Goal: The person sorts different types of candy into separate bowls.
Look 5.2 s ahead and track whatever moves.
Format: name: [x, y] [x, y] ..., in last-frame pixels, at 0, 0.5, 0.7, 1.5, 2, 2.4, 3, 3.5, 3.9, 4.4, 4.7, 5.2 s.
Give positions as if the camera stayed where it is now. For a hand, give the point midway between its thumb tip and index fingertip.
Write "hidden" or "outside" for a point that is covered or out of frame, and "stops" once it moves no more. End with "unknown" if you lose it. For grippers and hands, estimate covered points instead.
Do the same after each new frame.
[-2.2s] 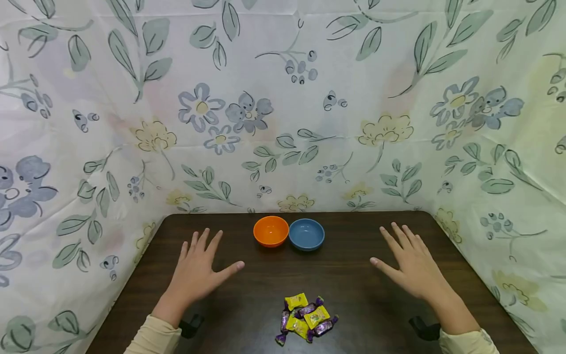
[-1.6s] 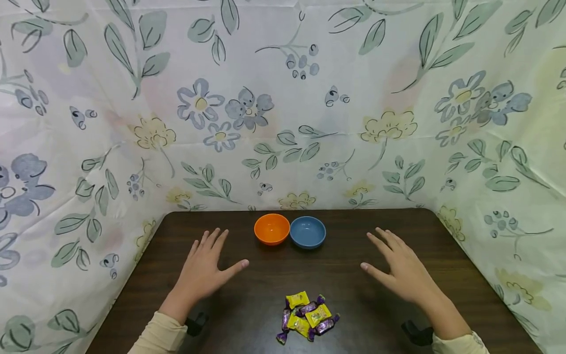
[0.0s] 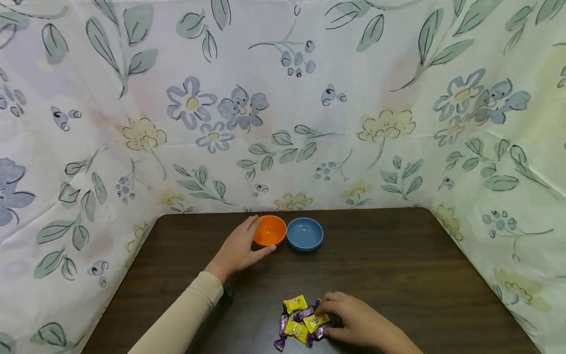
purple wrapped candy: [320, 332] [321, 332] [322, 333] [324, 289] [321, 258] [307, 239] [292, 228] [282, 228] [270, 237] stops
right hand: [318, 328] [323, 335] [323, 336] [329, 296] [325, 265] [311, 246] [294, 232] [284, 231] [282, 231] [285, 252] [290, 280] [306, 308]

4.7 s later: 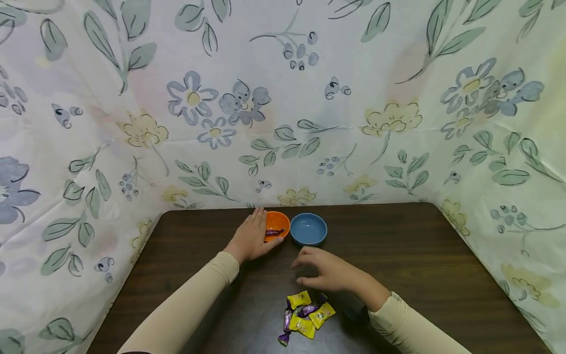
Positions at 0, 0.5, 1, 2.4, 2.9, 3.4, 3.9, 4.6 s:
purple wrapped candy: [310, 309] [310, 309] [311, 305] [311, 291] [309, 250] [293, 233] [284, 226] [278, 233]
right hand: [294, 277] [310, 305] [314, 302] [313, 294] [310, 256] [295, 237] [279, 224] [273, 271]

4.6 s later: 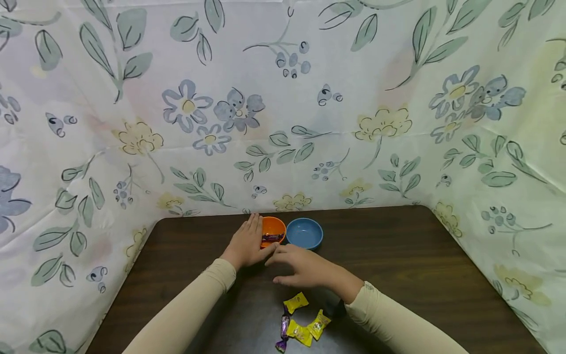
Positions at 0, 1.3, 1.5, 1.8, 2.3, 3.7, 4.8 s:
purple wrapped candy: [285, 327] [284, 330] [283, 331] [279, 325] [281, 324] [276, 294] [290, 234]
right hand: [269, 276] [279, 333] [278, 332] [276, 323] [283, 323] [278, 296] [291, 238]

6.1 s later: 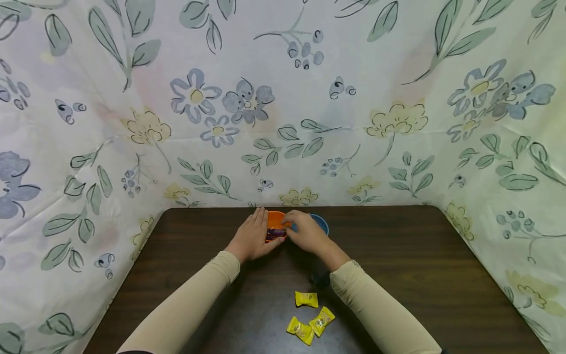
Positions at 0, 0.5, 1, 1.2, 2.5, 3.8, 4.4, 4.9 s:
yellow wrapped candy: [322, 321] [322, 321] [322, 321] [323, 321] [327, 316] [328, 229] [312, 236] [312, 236]
left hand: [274, 225] [275, 224] [293, 223] [302, 224] [314, 229] [315, 229] unknown
right hand: [282, 228] [299, 270] [317, 321] [318, 325] [325, 320] [327, 231] [318, 230] [307, 263]

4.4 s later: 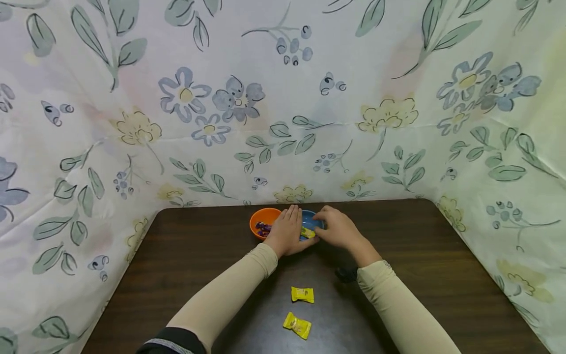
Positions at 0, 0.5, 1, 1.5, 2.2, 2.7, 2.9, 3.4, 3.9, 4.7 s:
yellow wrapped candy: [302, 294] [302, 294] [302, 294] [304, 296] [312, 292] [327, 266] [334, 252] [329, 229] [319, 225] [308, 230]
right hand: [313, 226] [301, 260] [298, 305] [299, 302] [307, 298] [323, 272] [331, 257] [327, 233] [316, 224] [295, 312]

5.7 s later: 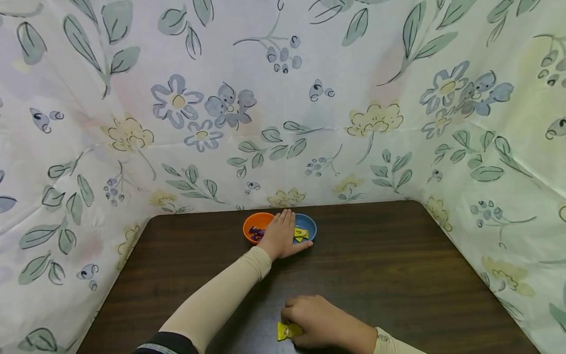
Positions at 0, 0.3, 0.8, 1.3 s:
yellow wrapped candy: [290, 330] [291, 331] [302, 290] [333, 233]
right hand: [288, 337] [288, 338] [299, 294] [329, 237]

